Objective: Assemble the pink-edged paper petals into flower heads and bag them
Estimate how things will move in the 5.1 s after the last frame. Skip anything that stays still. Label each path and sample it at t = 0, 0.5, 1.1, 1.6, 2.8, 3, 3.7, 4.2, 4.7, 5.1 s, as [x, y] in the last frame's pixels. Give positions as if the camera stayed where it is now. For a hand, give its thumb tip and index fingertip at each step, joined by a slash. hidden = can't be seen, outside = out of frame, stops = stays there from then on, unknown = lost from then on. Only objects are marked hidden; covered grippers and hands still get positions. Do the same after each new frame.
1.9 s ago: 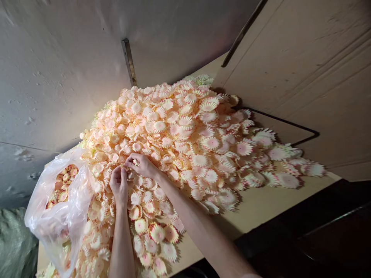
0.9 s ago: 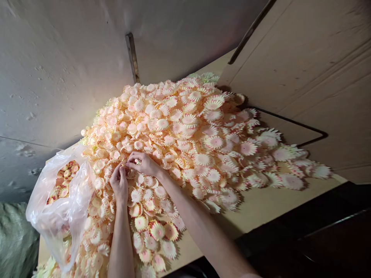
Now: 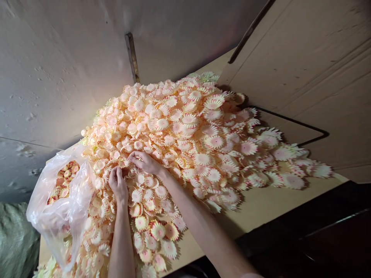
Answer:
small paper flower head: [121, 165] [122, 166] [125, 165] [127, 168] [122, 170] [122, 170] [124, 171] [128, 168] [128, 166] [126, 168]
left hand: [119, 168]/[123, 168] [119, 169]/[118, 169] [126, 168]/[122, 165] [129, 169]/[127, 172] [123, 170]/[120, 168] [121, 169]/[121, 168] [122, 168]/[125, 176] [130, 170]/[127, 166] [129, 168]/[129, 165] [126, 170]/[128, 168]
right hand: [128, 158]/[130, 162] [126, 163]/[128, 166] [126, 165]/[127, 167] [129, 160]/[134, 163] [129, 158]/[133, 158] [126, 169]/[128, 168] [127, 174]/[125, 172] [129, 162]/[130, 163] [131, 156]/[134, 160] [131, 157]/[132, 160]

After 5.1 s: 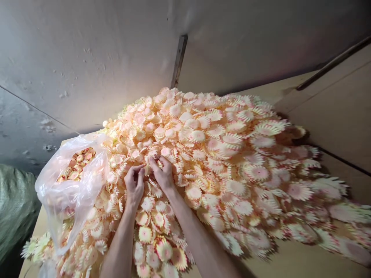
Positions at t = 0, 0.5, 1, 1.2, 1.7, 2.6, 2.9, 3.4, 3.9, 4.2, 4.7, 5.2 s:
small paper flower head: [143, 168] [137, 167] [143, 176] [145, 180] [143, 177] [146, 176] stops
small pink-edged paper petal: [152, 156] [160, 152] [152, 168] hidden hidden hidden hidden hidden hidden hidden hidden hidden
bunch of pink-edged paper petals: [158, 249] [158, 249] [158, 249] [158, 249] [158, 249] [162, 247] [165, 247] [163, 237] [163, 226] [162, 229] stops
pale paper petal: hidden hidden hidden hidden hidden hidden hidden hidden [160, 227] [174, 214] hidden hidden
left hand: [143, 169]/[144, 167] [134, 170]/[136, 169] [140, 173]/[144, 173] [145, 176]/[148, 175] [142, 171]/[144, 172] [145, 171]/[145, 171] stops
right hand: [151, 157]/[151, 161] [161, 150]/[161, 155] [150, 171]/[149, 168] [152, 182]/[140, 163] outside outside/[132, 273] outside [144, 277]/[144, 248] [165, 242]/[159, 239] [178, 228]/[176, 233] [258, 165]/[336, 127] [212, 259]/[203, 241]

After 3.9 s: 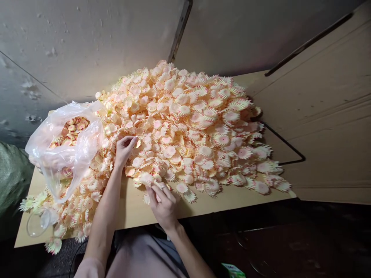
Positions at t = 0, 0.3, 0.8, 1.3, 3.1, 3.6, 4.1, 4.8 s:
small paper flower head: [138, 143] [137, 143] [137, 142] [138, 142] [137, 143] [137, 141] [139, 140] [141, 133]
pale paper petal: [147, 179] [159, 166] hidden hidden hidden hidden hidden hidden
left hand: [138, 138]/[138, 140] [138, 138]/[138, 140] [137, 138]/[137, 139] [138, 138]/[137, 139] [137, 138]/[137, 139] [138, 136]/[137, 137] [138, 136]/[137, 137] [140, 129]/[139, 131]
right hand: [150, 188]/[145, 188] [162, 174]/[159, 180] [225, 124]/[277, 94] [181, 197]/[177, 187] unknown

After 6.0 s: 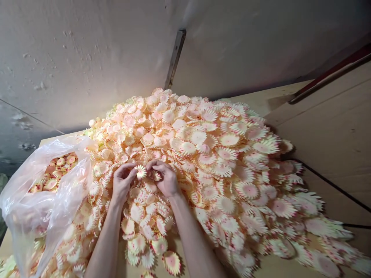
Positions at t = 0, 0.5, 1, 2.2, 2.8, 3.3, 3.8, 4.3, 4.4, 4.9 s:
small paper flower head: [141, 171] [141, 171] [139, 171] [138, 168] [132, 175] [140, 169] stops
small pink-edged paper petal: hidden hidden hidden hidden [166, 154] [143, 161] hidden hidden hidden hidden
left hand: [137, 169]/[134, 166] [140, 172]/[139, 168] [136, 168]/[139, 166] [139, 171]/[136, 173] [128, 176]/[128, 178] [140, 173]/[137, 175] [137, 172]/[137, 178] [137, 172]/[138, 176] [136, 171]/[138, 176] [135, 170]/[135, 174]
right hand: [152, 167]/[151, 171] [141, 172]/[143, 174] [143, 167]/[145, 172] [142, 167]/[143, 170] [165, 157]/[166, 164] [146, 172]/[148, 169] [140, 172]/[140, 172] [140, 172]/[141, 171] [140, 171]/[140, 171] [142, 169]/[146, 167]

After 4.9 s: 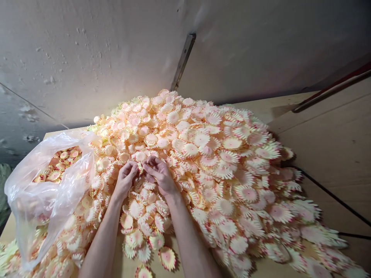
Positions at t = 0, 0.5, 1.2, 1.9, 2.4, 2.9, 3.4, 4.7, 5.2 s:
small paper flower head: [140, 167] [141, 168] [143, 168] [141, 166] [142, 168] [141, 171] [132, 169] [138, 167] [139, 167]
left hand: [137, 167]/[137, 171] [138, 169]/[137, 172] [134, 174]/[134, 176] [137, 169]/[135, 172] [141, 172]/[140, 174] [138, 174]/[140, 175] [129, 169]/[130, 172] [137, 168]/[135, 173] [138, 169]/[138, 173]
right hand: [144, 166]/[148, 165] [147, 165]/[151, 165] [155, 163]/[162, 165] [148, 165]/[148, 158] [148, 159]/[150, 165] [147, 159]/[148, 165] [156, 158]/[154, 164] [141, 167]/[142, 168] [141, 168]/[142, 168]

